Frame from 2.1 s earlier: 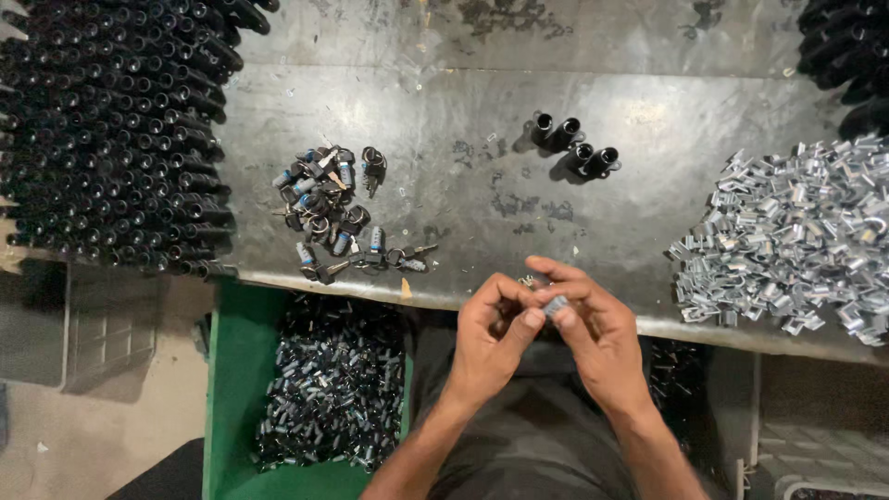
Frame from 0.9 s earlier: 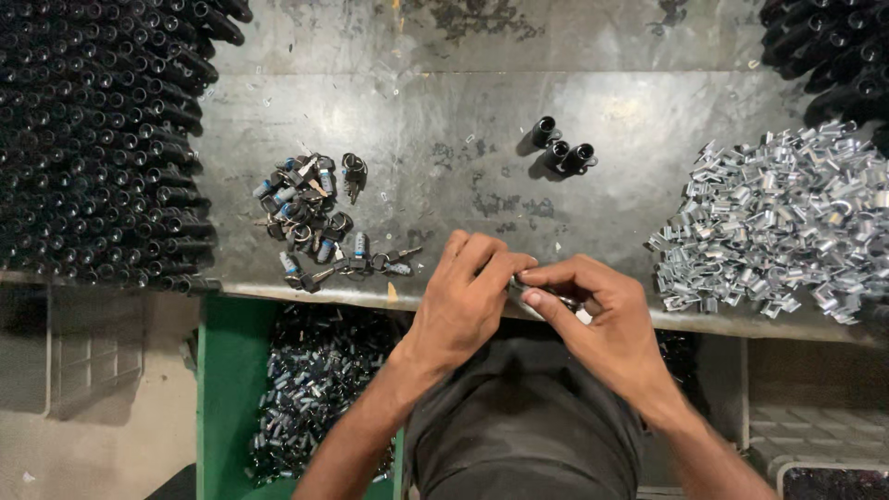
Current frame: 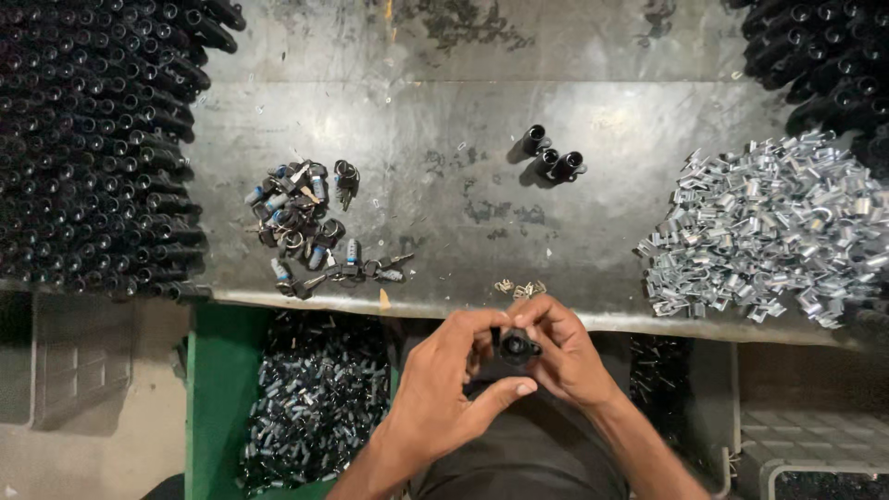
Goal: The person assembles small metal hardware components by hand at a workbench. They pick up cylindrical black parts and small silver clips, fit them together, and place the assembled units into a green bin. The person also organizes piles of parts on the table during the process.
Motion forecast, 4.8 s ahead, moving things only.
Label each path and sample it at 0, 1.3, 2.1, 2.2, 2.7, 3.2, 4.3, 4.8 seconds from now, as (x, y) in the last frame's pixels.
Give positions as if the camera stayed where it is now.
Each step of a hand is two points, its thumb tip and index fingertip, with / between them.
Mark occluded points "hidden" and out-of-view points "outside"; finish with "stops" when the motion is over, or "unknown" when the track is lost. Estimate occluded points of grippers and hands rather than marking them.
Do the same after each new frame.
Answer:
black cylindrical lock housing: (532, 139) (532, 139) (546, 123) (552, 119) (517, 279) hidden hidden hidden
silver lock cylinder with keys: (351, 257) (495, 299) (617, 281) (607, 283) (540, 286) (545, 317) hidden hidden
silver lock cylinder with keys: (388, 271) (388, 271) (388, 271) (388, 271) (388, 271) (388, 271) (404, 286) (477, 301)
left hand: (527, 383)/(501, 319) (478, 302)/(492, 293) (544, 132)/(544, 81) (547, 135)/(546, 98) (522, 291)/(538, 265) (510, 309)/(533, 268) (411, 297)/(406, 283) (468, 305)/(478, 285)
right hand: (532, 328)/(525, 325) (534, 314)/(540, 303) (620, 285)/(600, 269) (609, 277)/(591, 262) (545, 297)/(543, 277) (528, 317)/(539, 302) (500, 324)/(494, 311) (511, 304)/(513, 281)

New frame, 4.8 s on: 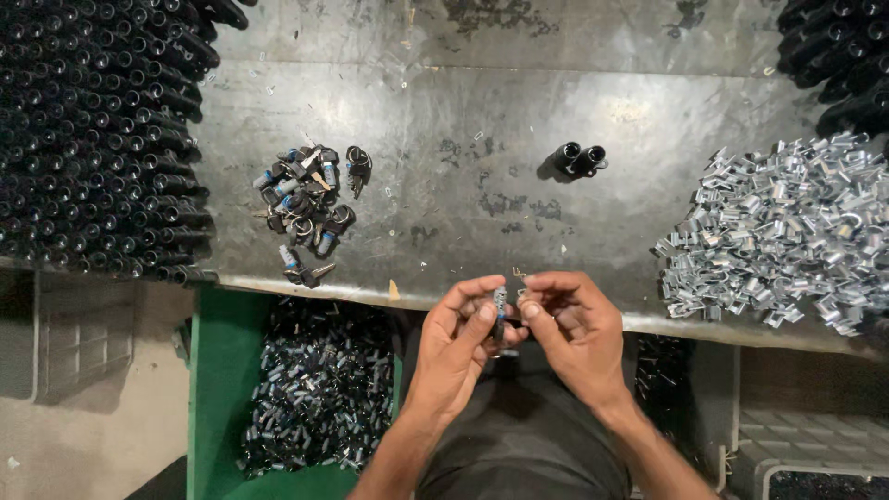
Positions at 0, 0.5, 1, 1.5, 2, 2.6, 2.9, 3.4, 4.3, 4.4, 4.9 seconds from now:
black cylindrical lock housing: (567, 156) (567, 156) (568, 175) (533, 288) hidden hidden hidden hidden hidden hidden hidden
black cylindrical lock housing: (589, 160) (589, 160) (589, 160) (589, 160) (589, 160) (589, 160) (589, 160) (589, 160) (589, 160) (589, 160) (594, 272)
silver lock cylinder with keys: (500, 306) (539, 297) (622, 283) (555, 291) (548, 307) hidden hidden hidden hidden hidden hidden
silver lock cylinder with keys: (358, 167) (358, 167) (358, 167) (358, 167) (358, 167) (369, 158) (378, 182) (490, 267) (628, 307) (693, 302) (619, 281)
left hand: (488, 308)/(498, 288) (528, 310)/(512, 286) (580, 185)/(580, 157) (533, 279)/(555, 257) (517, 313)/(544, 259) (364, 180)/(349, 163) (370, 199)/(365, 178) (487, 270)/(489, 250) (593, 277)/(569, 241) (615, 205)/(585, 153) (598, 289)/(628, 259)
right hand: (531, 308)/(534, 285) (543, 300)/(527, 287) (623, 279)/(604, 258) (554, 295)/(563, 276) (523, 305)/(531, 287) (551, 363)/(548, 330) (544, 331)/(544, 320) (540, 310)/(548, 299) (639, 311)/(627, 292) (698, 312)/(681, 292) (622, 291)/(625, 267)

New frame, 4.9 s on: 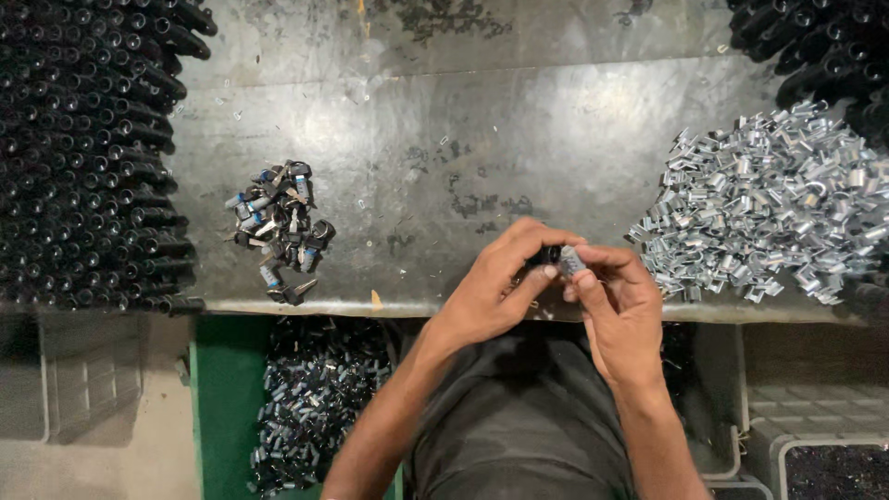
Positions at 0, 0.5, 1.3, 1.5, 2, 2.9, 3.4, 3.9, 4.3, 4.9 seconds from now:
black cylindrical lock housing: (545, 257) (527, 288) hidden hidden hidden hidden hidden hidden hidden hidden
black cylindrical lock housing: hidden hidden hidden hidden hidden hidden (167, 31) (380, 214) (456, 284) (560, 364)
silver lock cylinder with keys: hidden hidden (299, 176) (310, 178) (391, 243) (509, 285) (549, 267) (491, 255) (478, 286) hidden
left hand: (548, 273)/(570, 241) (514, 301)/(531, 280) (297, 183)/(289, 168) (310, 188)/(305, 167) (377, 216)/(389, 215) (467, 268)/(469, 262) (182, 47)/(143, 18) (400, 219)/(387, 199) (453, 291)/(470, 269) (486, 371)/(494, 297)
right hand: (576, 272)/(576, 248) (539, 297)/(551, 296) (563, 375)/(557, 343) (497, 335)/(491, 300) (509, 309)/(508, 295) (511, 289)/(496, 276) (545, 271)/(529, 254) (504, 268)/(480, 241) (481, 300)/(479, 281) (576, 337)/(569, 346)

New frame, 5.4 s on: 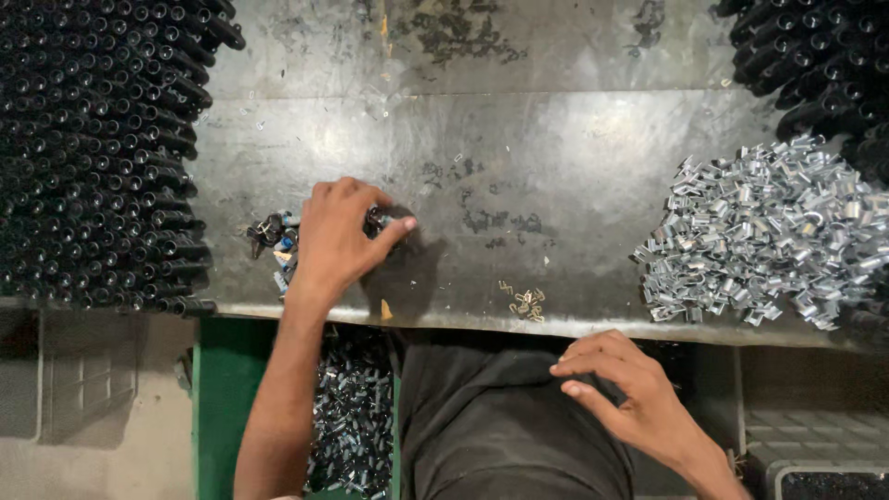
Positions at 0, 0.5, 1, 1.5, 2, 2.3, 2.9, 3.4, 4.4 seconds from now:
batch of black cylindrical housings: hidden (171, 60) (187, 48) (191, 38) outside outside outside outside outside
left hand: (396, 219)/(380, 188) (195, 106)/(156, 141) (161, 81)/(137, 109) (143, 66)/(129, 72) (159, 10)/(154, 0) outside outside outside outside
right hand: (567, 390)/(561, 370) (574, 250)/(582, 220) (583, 188)/(599, 156) (531, 113)/(549, 79) outside outside outside outside outside

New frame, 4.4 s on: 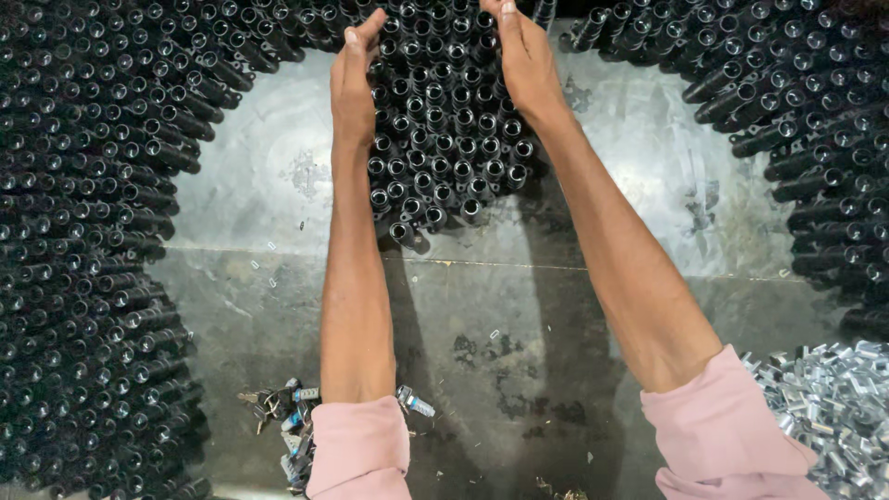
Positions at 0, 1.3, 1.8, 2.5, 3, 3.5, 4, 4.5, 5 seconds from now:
batch of black cylindrical housings: (444, 128) (468, 142) (470, 143) (468, 137) (496, 182) (546, 290) (556, 357) (554, 361) (551, 364)
left hand: (347, 36)/(378, 10) (408, 18)/(438, 2) (406, 16)/outside (398, 4)/outside (432, 59)/(475, 50) (500, 182)/(540, 169) (531, 264)/(567, 250) (532, 249)/(569, 246) (510, 233)/(562, 234)
right hand: (511, 10)/(486, 8) (517, 1)/(482, 6) (498, 34)/outside outside (552, 39)/(494, 47) (628, 186)/(562, 167) (662, 292)/(591, 252) (670, 273)/(594, 251) (618, 272)/(607, 251)

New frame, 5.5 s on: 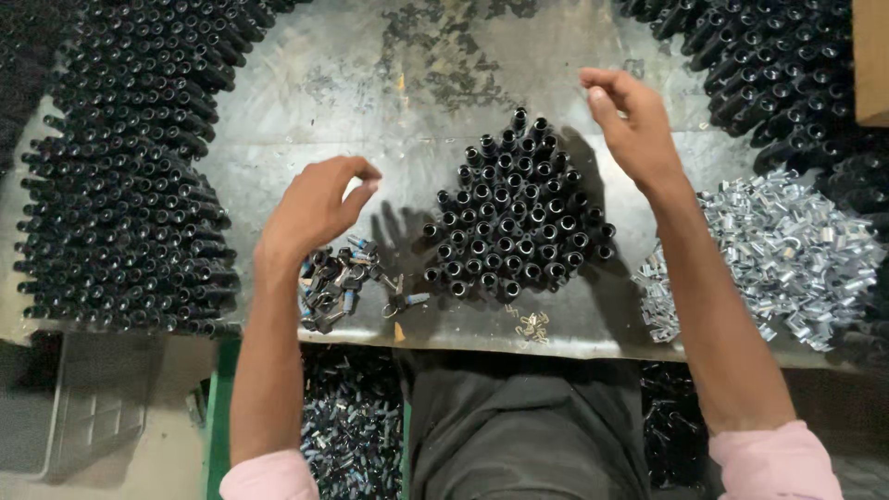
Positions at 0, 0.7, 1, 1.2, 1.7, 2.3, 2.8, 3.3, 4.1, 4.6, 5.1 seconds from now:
handful of lock cylinders with keys: hidden hidden hidden hidden hidden hidden (358, 391) (347, 401) (251, 470) (254, 307) (298, 256)
left hand: (370, 187)/(371, 178) (312, 261)/(298, 239) (273, 369)/(282, 369) (337, 395)/(343, 393) (360, 394)/(362, 382) (377, 401)/(372, 381) (366, 409)/(356, 384) (351, 405)/(335, 371) (246, 489)/(254, 454) (237, 302)/(249, 275) (249, 277)/(229, 234)
right hand: (591, 91)/(581, 75) (497, 422)/(479, 397) (404, 452)/(386, 431) (350, 416)/(339, 392) (357, 356)/(360, 329) (362, 357)/(362, 326) (363, 361)/(364, 326) (349, 380)/(348, 344) outside/(239, 452) (253, 353)/(261, 271) (296, 280)/(310, 219)

